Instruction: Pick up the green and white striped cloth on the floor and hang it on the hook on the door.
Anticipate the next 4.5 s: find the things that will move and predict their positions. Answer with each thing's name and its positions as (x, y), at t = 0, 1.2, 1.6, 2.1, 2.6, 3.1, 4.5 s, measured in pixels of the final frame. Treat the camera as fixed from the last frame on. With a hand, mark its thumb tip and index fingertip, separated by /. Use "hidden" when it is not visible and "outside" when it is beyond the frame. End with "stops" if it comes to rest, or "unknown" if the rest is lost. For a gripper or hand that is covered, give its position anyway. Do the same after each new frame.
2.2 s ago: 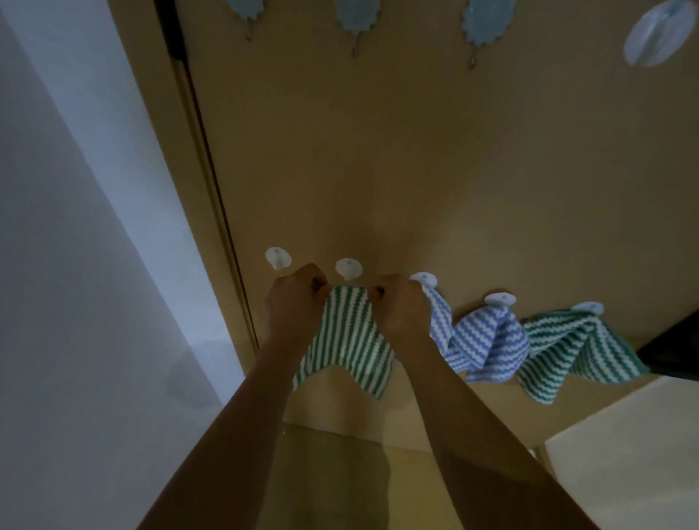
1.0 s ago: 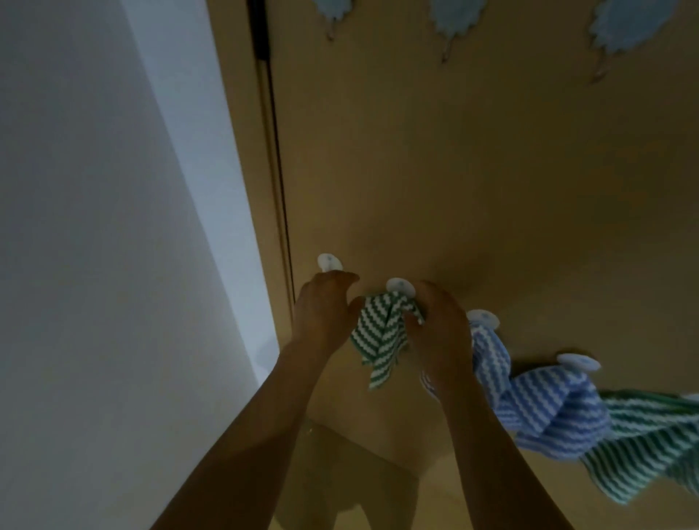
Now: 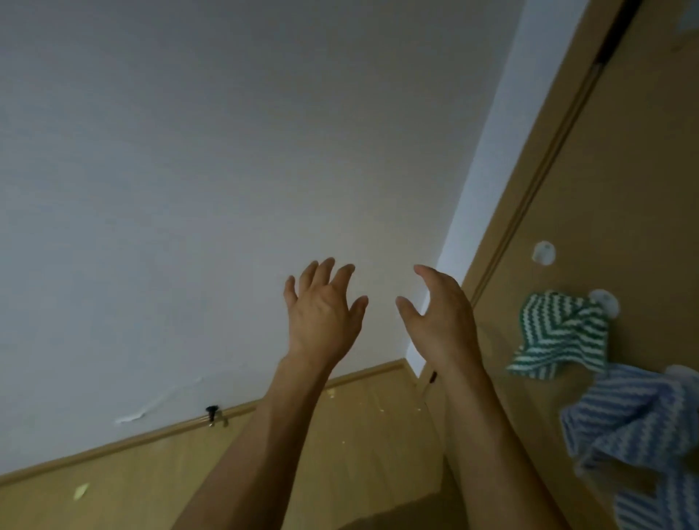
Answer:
left hand: (363, 293)/(347, 261) outside unknown
right hand: (400, 293)/(419, 261) outside outside outside unknown

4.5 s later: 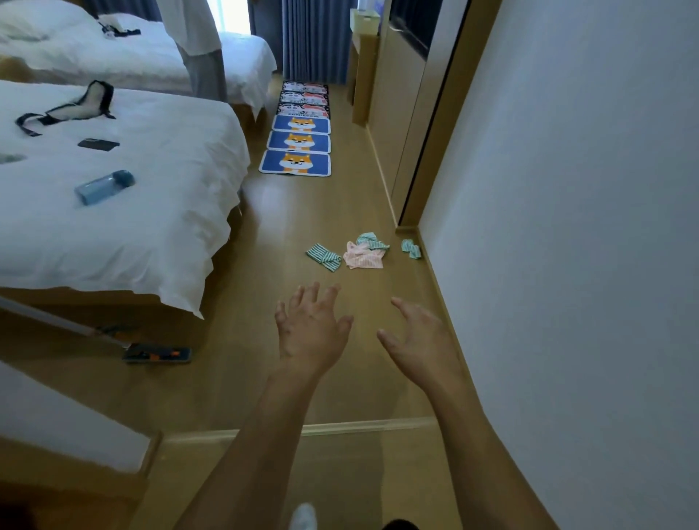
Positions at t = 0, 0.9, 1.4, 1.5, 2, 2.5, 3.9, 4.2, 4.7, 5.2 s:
dark green and white striped cloth: (323, 257) (323, 257) (323, 257) (323, 257) (323, 257) (323, 257) (337, 198) (359, 146) (390, 89) (409, 97)
left hand: (349, 309)/(335, 278) (332, 166)/(321, 153) (340, 147)/(333, 138) (338, 144)/(333, 137) (315, 161)/(312, 158) (314, 211)/(310, 212) (340, 190)/(341, 189) (362, 139)/(361, 138) (400, 75)/(398, 76) (428, 73)/(427, 76)
right hand: (378, 327)/(394, 294) (358, 171)/(364, 164) (361, 153)/(366, 147) (359, 147)/(364, 144) (337, 159)/(340, 160) (331, 208)/(333, 210) (341, 191)/(342, 190) (364, 139)/(366, 136) (404, 79)/(409, 76) (428, 74)/(428, 80)

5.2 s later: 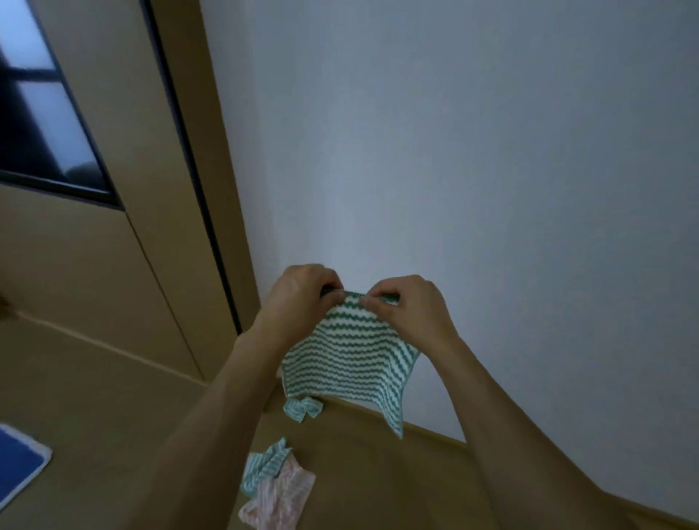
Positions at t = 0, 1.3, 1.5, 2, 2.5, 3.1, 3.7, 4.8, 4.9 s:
dark green and white striped cloth: (349, 355) outside outside outside outside hidden hidden hidden hidden
left hand: (343, 290)/(339, 294) outside outside outside unknown
right hand: (360, 297)/(362, 304) outside outside outside unknown

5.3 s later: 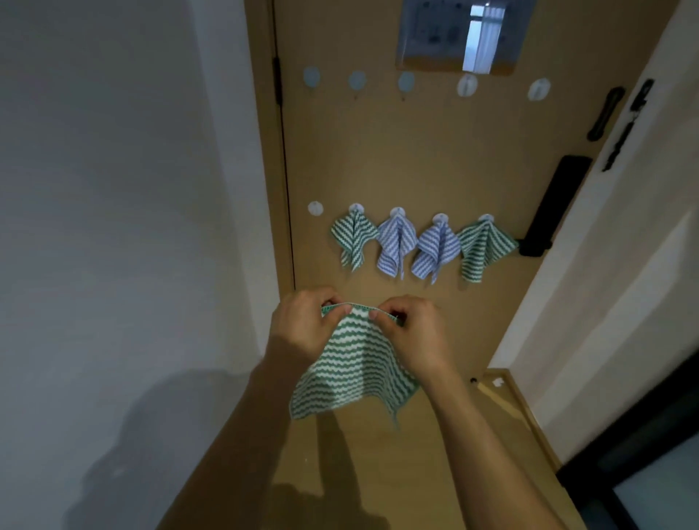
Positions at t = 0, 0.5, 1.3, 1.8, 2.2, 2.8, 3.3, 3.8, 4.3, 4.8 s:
dark green and white striped cloth: (354, 361) (324, 296) (315, 238) (315, 238) (317, 246) (310, 245) (310, 245) (310, 245) (310, 245) hidden
left hand: (348, 304)/(344, 311) (316, 245)/(317, 252) (310, 200)/(311, 203) (303, 204)/(303, 208) (303, 216)/(305, 221) (301, 202)/(296, 197) (302, 206)/(284, 197) (301, 248)/(273, 243) (316, 364)/(275, 382) outside
right hand: (372, 312)/(373, 321) (338, 248)/(343, 256) (330, 194)/(334, 208) (325, 206)/(329, 214) (322, 209)/(325, 217) (322, 204)/(321, 205) (316, 206)/(315, 197) (306, 242)/(293, 228) (315, 351)/(279, 335) outside

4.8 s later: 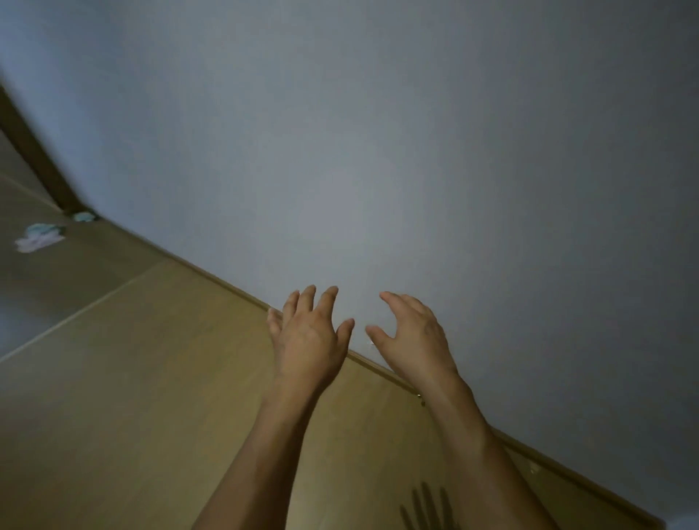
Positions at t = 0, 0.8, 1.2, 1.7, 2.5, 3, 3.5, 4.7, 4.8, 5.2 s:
left hand: (349, 311)/(330, 279) (169, 261)/(139, 247) (143, 243)/(115, 235) (43, 211)/(19, 202) outside outside outside outside outside outside
right hand: (367, 321)/(384, 286) (184, 261)/(186, 239) (159, 240)/(160, 223) (67, 209)/(75, 195) outside outside outside outside outside outside

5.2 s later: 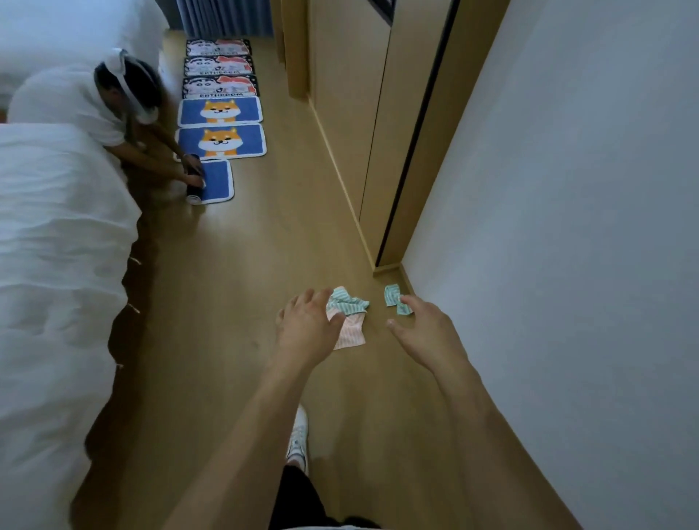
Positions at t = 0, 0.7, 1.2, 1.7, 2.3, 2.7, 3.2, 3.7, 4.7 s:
light green and white striped cloth: (346, 303) (346, 303) (346, 303) (349, 305) (350, 290) (394, 227) (478, 171) (592, 267) hidden
left hand: (340, 310)/(330, 286) (326, 256)/(322, 246) (339, 279)/(338, 271) (343, 300)/(348, 294) (350, 273)/(349, 274) (393, 205)/(392, 206) (495, 130)/(490, 130) outside/(684, 197) unknown
right hand: (388, 318)/(400, 300) (366, 267)/(375, 262) (363, 274)/(365, 275) (352, 301)/(352, 297) (354, 280)/(355, 281) (399, 211)/(399, 213) (509, 139)/(504, 142) outside unknown

